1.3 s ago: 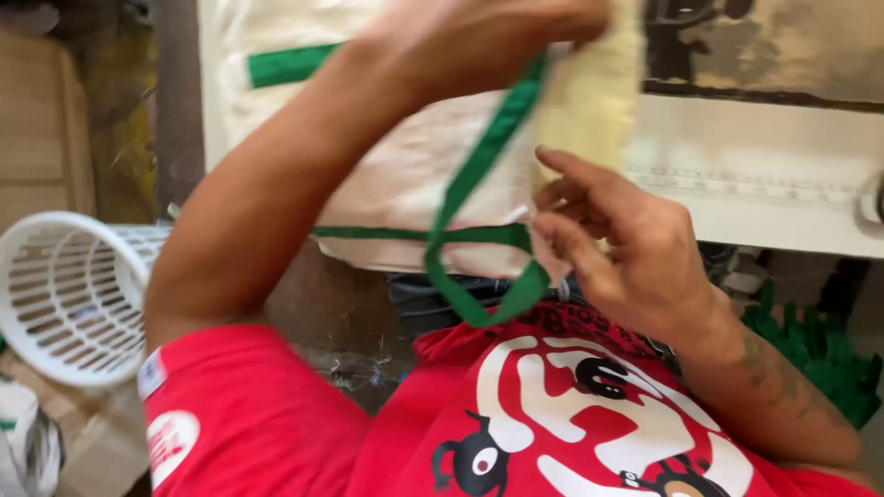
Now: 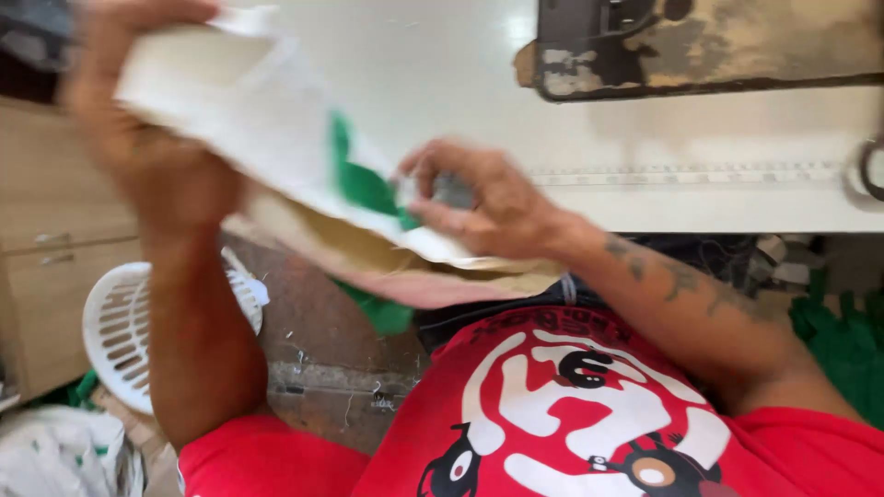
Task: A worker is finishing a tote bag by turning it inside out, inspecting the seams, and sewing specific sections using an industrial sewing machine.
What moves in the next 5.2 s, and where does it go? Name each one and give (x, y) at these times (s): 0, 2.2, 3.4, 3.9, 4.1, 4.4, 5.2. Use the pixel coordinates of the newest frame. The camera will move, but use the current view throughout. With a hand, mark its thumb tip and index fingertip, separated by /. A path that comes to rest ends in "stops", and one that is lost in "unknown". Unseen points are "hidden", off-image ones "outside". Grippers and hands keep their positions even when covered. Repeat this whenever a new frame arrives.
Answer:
cream tote bag with green handles: (311, 186) (463, 180) (495, 164) (496, 171) (493, 170) (487, 160) (481, 149)
left hand: (239, 55)/(210, 21) (507, 5)/outside unknown
right hand: (412, 210)/(407, 190) (542, 150)/(545, 59) (656, 235)/(645, 192) (623, 197)/(648, 231) (595, 136)/(594, 101) (580, 149)/(598, 91) (589, 143)/(605, 128)

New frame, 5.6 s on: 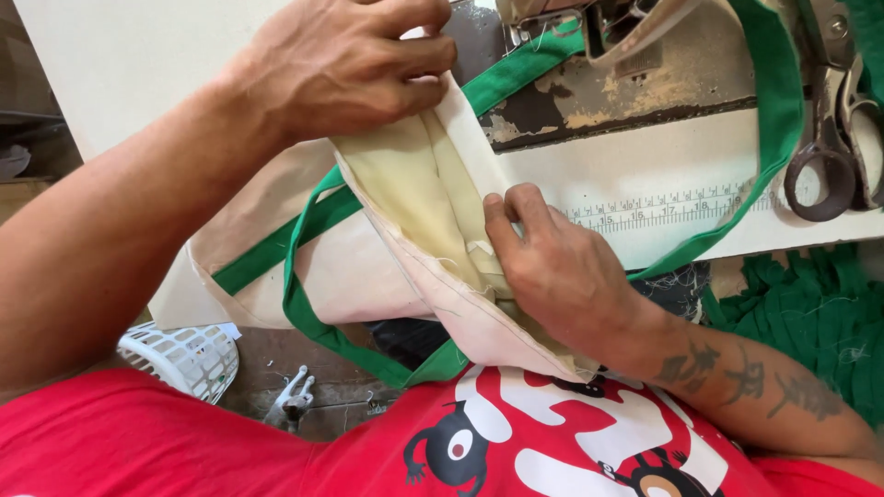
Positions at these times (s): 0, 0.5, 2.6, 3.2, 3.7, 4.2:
cream tote bag with green handles: (394, 235) (381, 213) (406, 205) (376, 172) stops
green zipper panel: (870, 41) (870, 41) (870, 41) (870, 41) outside (694, 356)
left hand: (407, 67)/(423, 71) (487, 162)/(438, 63) (470, 99)/(450, 35) (495, 189)/(509, 127) (536, 357)/(555, 311) (697, 361)/(697, 239)
right hand: (530, 231)/(495, 198) (489, 265)/(470, 219) (524, 157)/(525, 65) (709, 123)/(738, 59) outside outside

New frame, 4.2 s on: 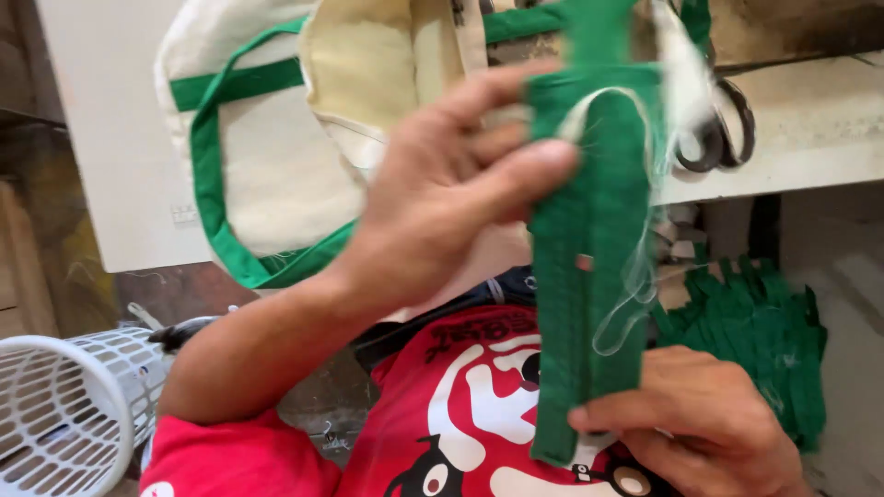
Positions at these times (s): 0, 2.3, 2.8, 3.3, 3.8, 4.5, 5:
cream tote bag with green handles: (331, 145) (345, 161) (369, 182) (368, 177) (358, 163) stops
green zipper panel: (594, 235) (161, 357) (448, 132) (453, 146) (460, 140) (463, 148) (459, 148)
left hand: (565, 162)/(571, 96) (71, 347)/outside (458, 79)/(438, 4) (438, 89)/(433, 42) (449, 104)/(437, 45) (447, 101)/(444, 35) (443, 98)/(432, 34)
right hand: (616, 414)/(574, 414) (474, 118)/(463, 53) (485, 135)/(462, 126) (465, 138)/(446, 104) (497, 48)/(495, 19) (484, 83)/(471, 28) (471, 96)/(464, 35)

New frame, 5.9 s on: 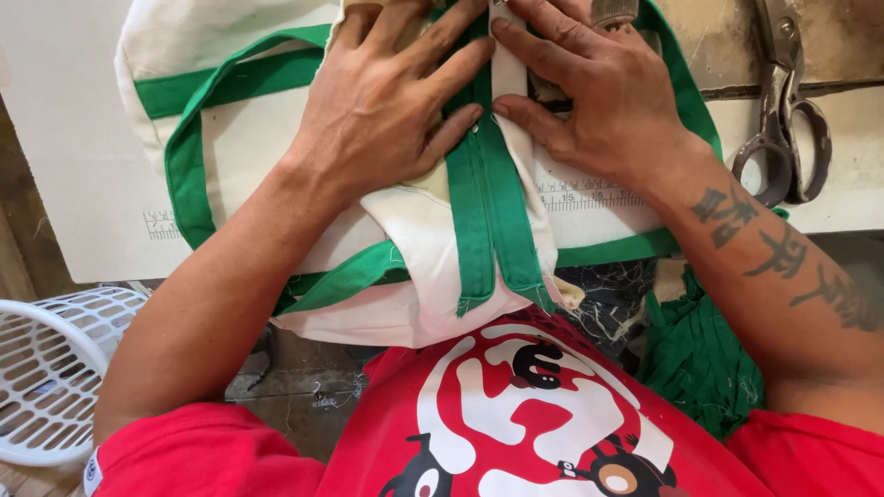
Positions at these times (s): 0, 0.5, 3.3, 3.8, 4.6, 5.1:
cream tote bag with green handles: (362, 191) (359, 184) hidden (387, 184) (382, 189) (387, 198)
green zipper panel: (486, 166) (486, 158) hidden (507, 158) (517, 173) (504, 174)

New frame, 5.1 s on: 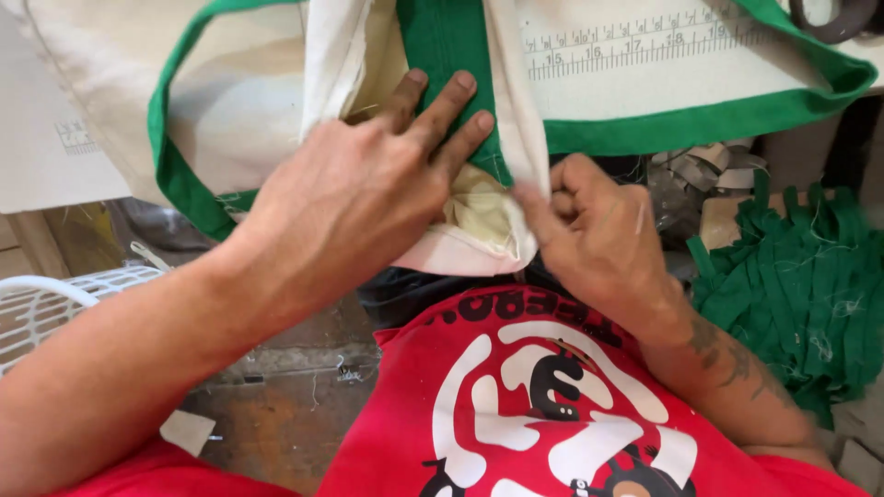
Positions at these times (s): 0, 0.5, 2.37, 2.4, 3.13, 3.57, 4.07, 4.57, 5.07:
cream tote bag with green handles: (311, 97) (331, 108) (282, 45) (278, 40) (282, 25) (314, 66) (331, 44) (285, 29) (273, 2)
green zipper panel: (446, 48) (442, 48) outside outside (442, 6) outside outside outside outside
left hand: (425, 170)/(481, 103) (413, 181)/(484, 103) (472, 121)/(491, 53) (472, 102)/(478, 63) (460, 41)/outside (442, 17)/outside outside (477, 199)/(468, 211) (454, 89)/(478, 8)
right hand: (523, 186)/(559, 209) (497, 206)/(543, 207) unknown

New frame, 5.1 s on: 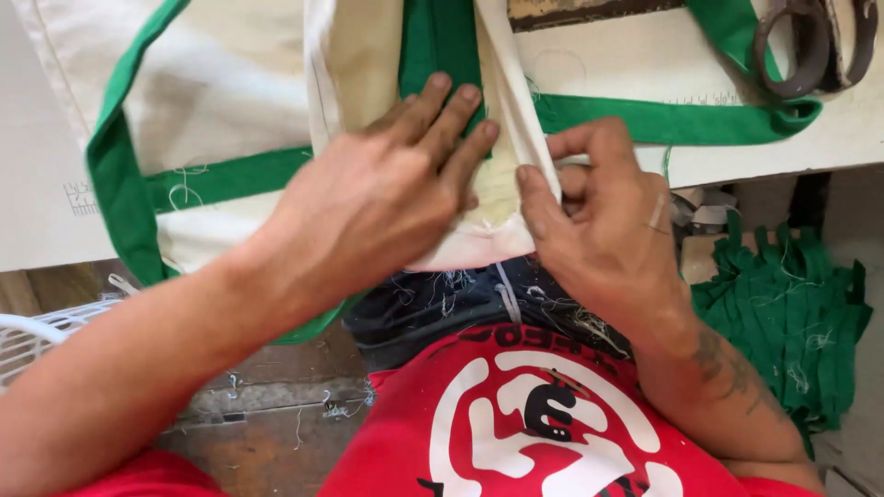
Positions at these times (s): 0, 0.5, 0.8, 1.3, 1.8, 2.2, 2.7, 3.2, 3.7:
cream tote bag with green handles: (304, 104) (304, 115) (300, 114) (312, 119) (296, 121) (297, 125) (296, 102) (381, 150) (299, 94)
left hand: (467, 178)/(489, 111) (467, 211)/(487, 127) (459, 215)/(478, 130) (468, 217)/(484, 129) (447, 188)/(488, 115) (444, 174)/(473, 116) (443, 162)/(485, 107) (327, 48)/(355, 70) (434, 128)/(459, 75)
right hand: (520, 173)/(552, 155) (608, 151)/(625, 102) (677, 68)/(644, 56) (673, 11)/(664, 35) (536, 142)/(575, 176) (516, 196)/(523, 191) (496, 212)/(529, 198) (496, 156)/(483, 60) (494, 154)/(482, 55)

